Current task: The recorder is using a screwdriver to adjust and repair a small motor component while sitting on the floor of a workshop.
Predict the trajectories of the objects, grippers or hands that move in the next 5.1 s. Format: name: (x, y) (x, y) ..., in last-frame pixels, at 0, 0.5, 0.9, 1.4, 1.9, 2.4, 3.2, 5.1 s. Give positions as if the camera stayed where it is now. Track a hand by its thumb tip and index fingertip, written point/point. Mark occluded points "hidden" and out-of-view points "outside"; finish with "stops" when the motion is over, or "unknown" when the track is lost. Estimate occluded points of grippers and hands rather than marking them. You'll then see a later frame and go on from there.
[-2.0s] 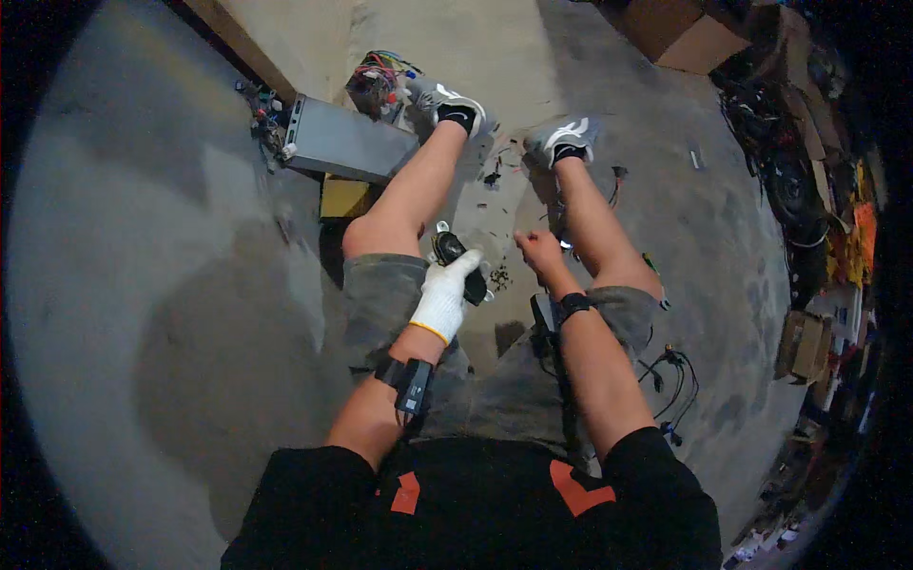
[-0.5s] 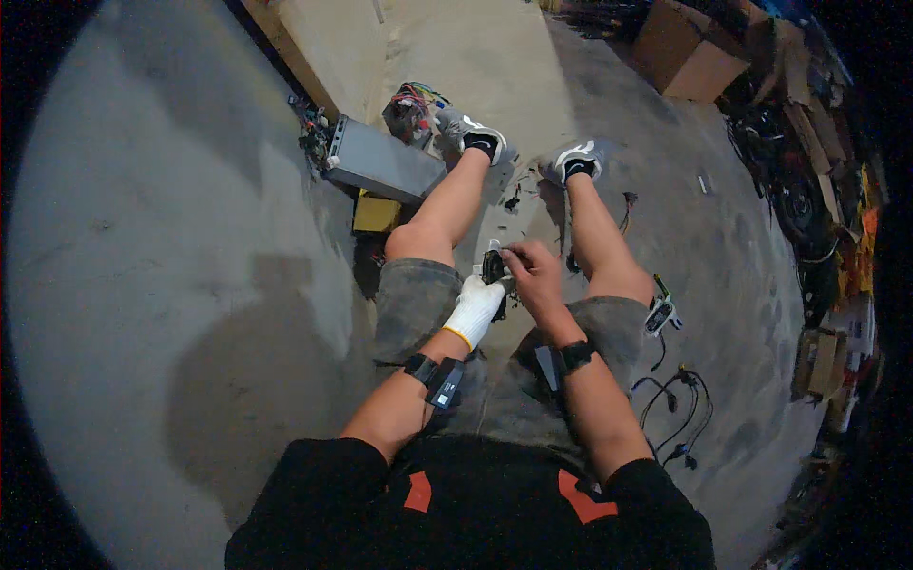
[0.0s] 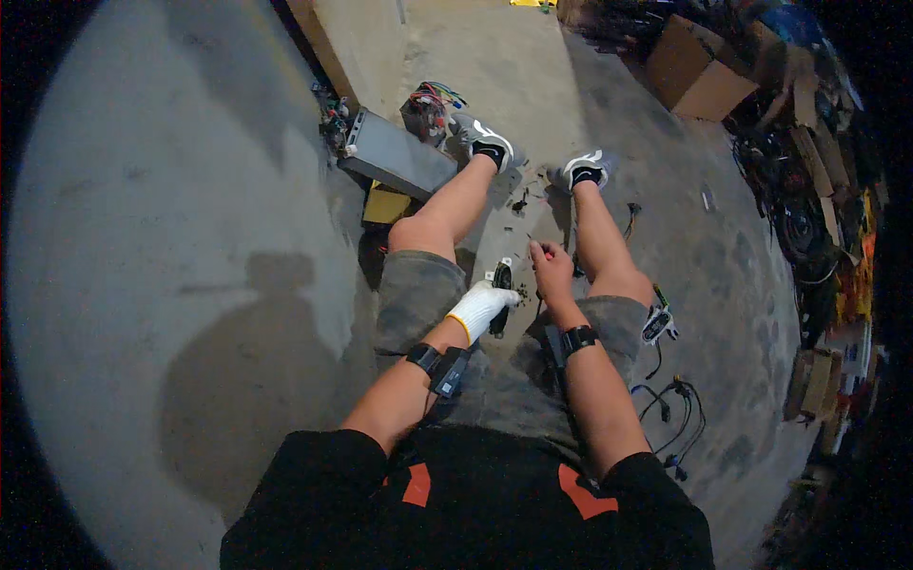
small black motor component with metal tabs: (501, 295) (498, 294) (474, 294) (520, 352) (472, 313) (461, 292) (462, 287) (477, 293)
screwdriver with red and black handle: (544, 285) (536, 295) (547, 263) (536, 279) (497, 273) hidden hidden (532, 290)
left hand: (516, 296)/(509, 300) (513, 296)/(508, 296) (491, 295)/(482, 295) (543, 342)/(540, 333) (486, 297)/(484, 295) (474, 276)/(461, 279) (476, 270)/(470, 274) (486, 283)/(484, 286)
right hand: (532, 244)/(534, 249) (519, 246)/(524, 253) (550, 211)/(548, 221) (536, 231)/(537, 239) (475, 252)/(483, 246) (442, 218)/(451, 213) (455, 234)/(465, 229) (534, 238)/(534, 236)

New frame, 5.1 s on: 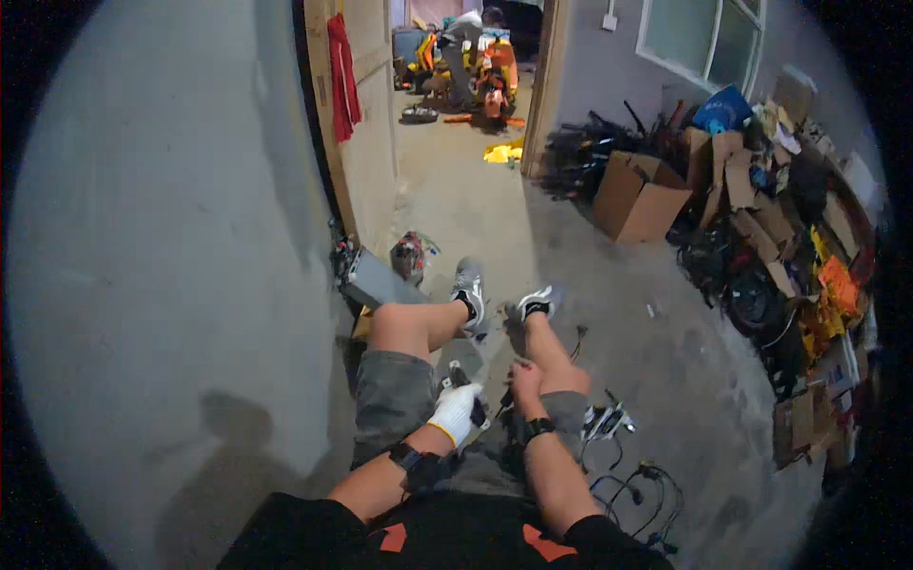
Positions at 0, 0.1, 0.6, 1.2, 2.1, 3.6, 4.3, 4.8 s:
small black motor component with metal tabs: (466, 393) (462, 395) (485, 392) (465, 390) (464, 386) (466, 389) stops
screwdriver with red and black handle: (508, 396) (500, 400) (522, 397) hidden hidden (490, 407) (491, 414) (491, 417)
right hand: (507, 354)/(507, 353) (510, 364)/(513, 361) (508, 364)/(510, 365) (468, 369)/(470, 366) (468, 371)/(471, 373) (469, 375)/(471, 376) stops

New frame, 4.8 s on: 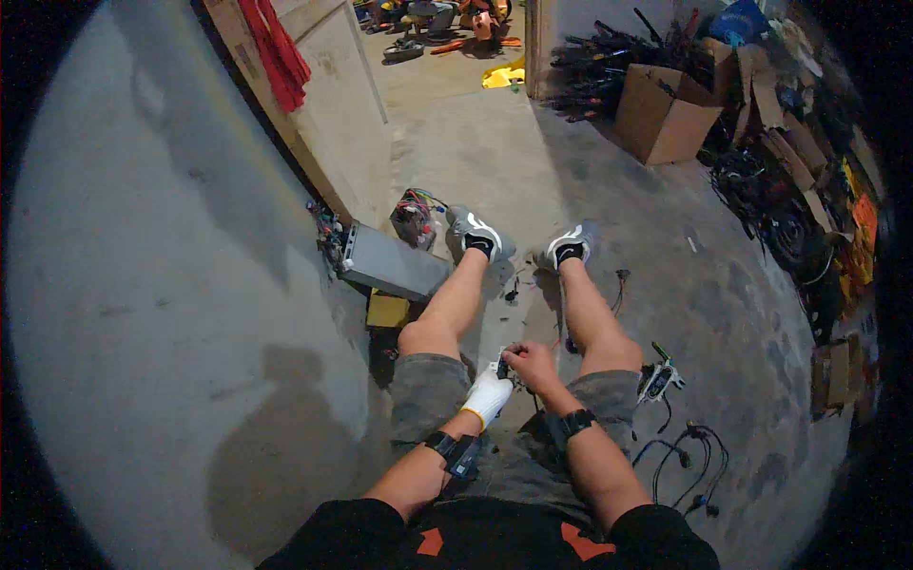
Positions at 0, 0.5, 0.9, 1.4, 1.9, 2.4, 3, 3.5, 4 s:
screwdriver with red and black handle: (534, 395) (534, 392) (534, 390) hidden hidden hidden (547, 372) (577, 321) (565, 331)
left hand: (511, 381)/(504, 380) (508, 381)/(505, 381) (510, 379)/(506, 379) (509, 379)/(506, 375) (508, 384)/(506, 379) (508, 381)/(504, 373) (522, 368)/(504, 343) stops
right hand: (504, 353)/(508, 354) (504, 351)/(512, 354) (506, 350)/(510, 349) (505, 353)/(513, 353) (504, 356)/(509, 355) (507, 353)/(515, 355) (536, 329)/(538, 340) (599, 310)/(614, 301) (587, 312)/(598, 301)

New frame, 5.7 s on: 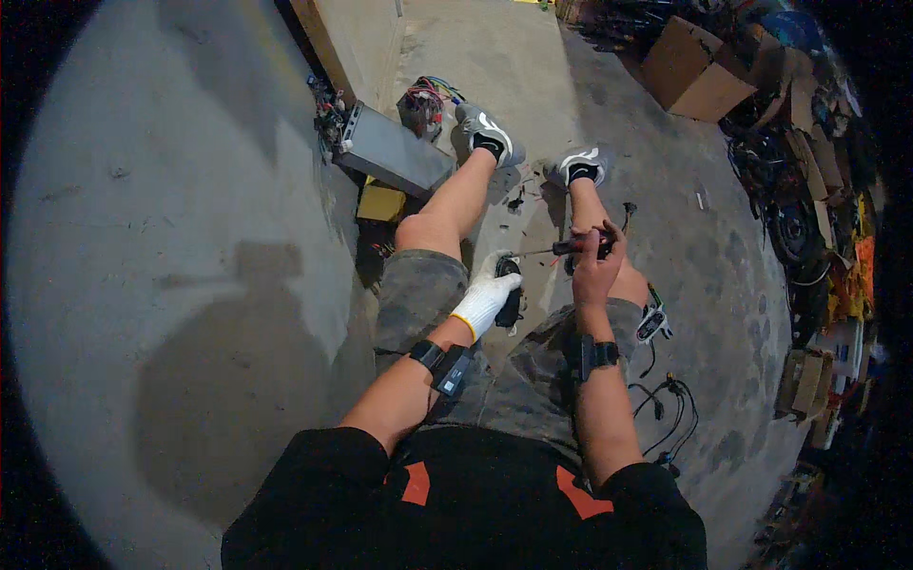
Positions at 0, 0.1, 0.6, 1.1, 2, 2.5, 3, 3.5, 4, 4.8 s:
small black motor component with metal tabs: (508, 289) (509, 289) (506, 296) (501, 304) (508, 311) stops
left hand: (519, 280)/(509, 255) (519, 279)/(509, 254) (514, 287)/(508, 264) (512, 295)/(505, 273) (521, 302)/(516, 283) stops
right hand: (594, 231)/(604, 221) (594, 230)/(602, 220) (578, 234)/(587, 221) (567, 231)/(580, 216) (567, 233)/(581, 218) (562, 234)/(572, 215) (566, 232)/(576, 214) (565, 234)/(575, 216) (561, 234)/(575, 212) (561, 240)/(573, 220)

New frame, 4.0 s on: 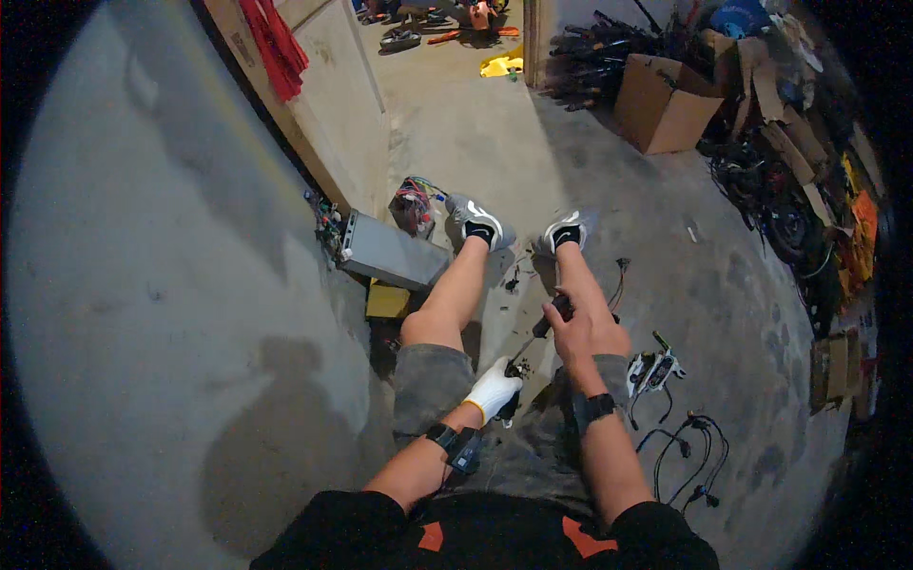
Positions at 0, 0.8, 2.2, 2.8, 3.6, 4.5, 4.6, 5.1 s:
right hand: (549, 309)/(560, 285) (549, 314)/(559, 292) (565, 302)/(571, 287) (547, 319)/(559, 302) (558, 308)/(570, 291) (561, 318)/(569, 303) (555, 318)/(566, 300) (548, 324)/(561, 304)

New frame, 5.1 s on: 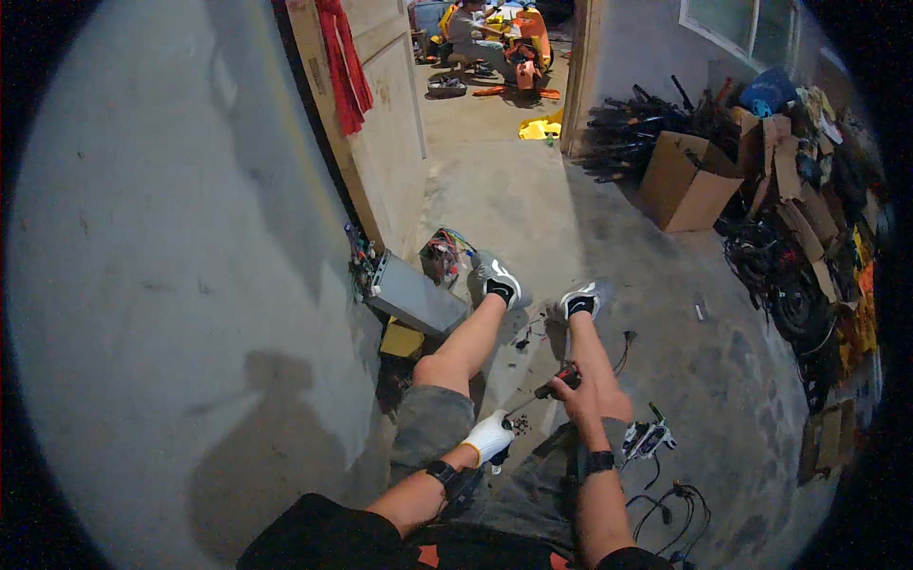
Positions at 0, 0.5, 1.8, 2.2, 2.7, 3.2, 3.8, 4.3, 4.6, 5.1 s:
small black motor component with metal tabs: (504, 442) (511, 438) (502, 440) (504, 438) (496, 405) (479, 384) (484, 382) (489, 382) (492, 383) (495, 385)
screwdriver with red and black handle: (546, 389) (563, 385) (545, 385) (552, 387) (572, 388) hidden hidden (535, 384) (517, 387) (512, 394)
left hand: (512, 433)/(511, 419) (522, 432)/(523, 410) (510, 431)/(512, 417) (513, 426)/(510, 412) (500, 388)/(500, 382) (482, 375)/(489, 369) (491, 379)/(484, 362) (492, 383)/(491, 365) (498, 389)/(490, 365) (502, 390)/(485, 359)
right hand: (552, 382)/(567, 365) (578, 369)/(590, 346) (554, 381)/(566, 360) (563, 379)/(580, 359) (591, 344)/(593, 347) (516, 405)/(524, 402) (512, 420)/(518, 420) (525, 353)/(528, 351) (502, 381)/(504, 375) (495, 387)/(501, 379)

